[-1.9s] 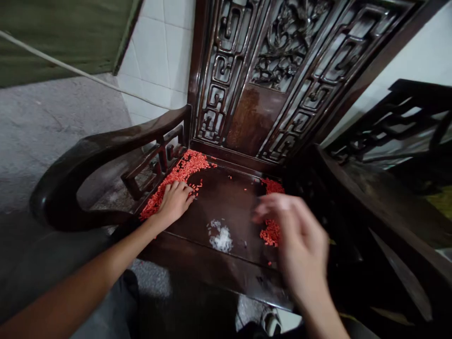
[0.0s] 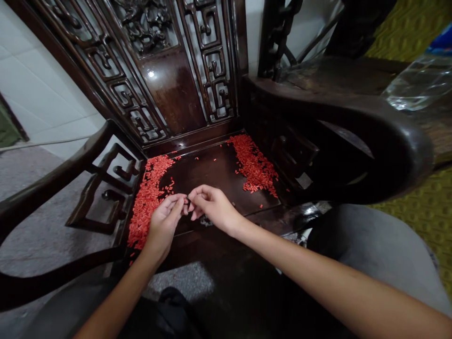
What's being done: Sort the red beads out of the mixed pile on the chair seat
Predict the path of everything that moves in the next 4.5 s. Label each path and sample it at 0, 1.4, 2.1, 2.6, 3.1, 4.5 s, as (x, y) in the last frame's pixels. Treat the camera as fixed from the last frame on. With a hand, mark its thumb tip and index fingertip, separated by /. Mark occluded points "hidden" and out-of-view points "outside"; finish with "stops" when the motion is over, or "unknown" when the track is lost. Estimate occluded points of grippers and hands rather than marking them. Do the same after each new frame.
small red bead: (186, 199) (189, 202) (185, 215) hidden hidden hidden
small translucent white piece: hidden hidden hidden hidden (208, 206) (188, 205)
left hand: (185, 200)/(186, 198) (190, 205)/(192, 205) (182, 212)/(188, 216) (181, 203)/(190, 205) (189, 206)/(194, 203) (187, 205)/(191, 210)
right hand: (189, 195)/(191, 199) (192, 199)/(192, 206) (180, 211)/(187, 212) (214, 215)/(213, 209) (207, 206)/(209, 209) (189, 205)/(189, 207)

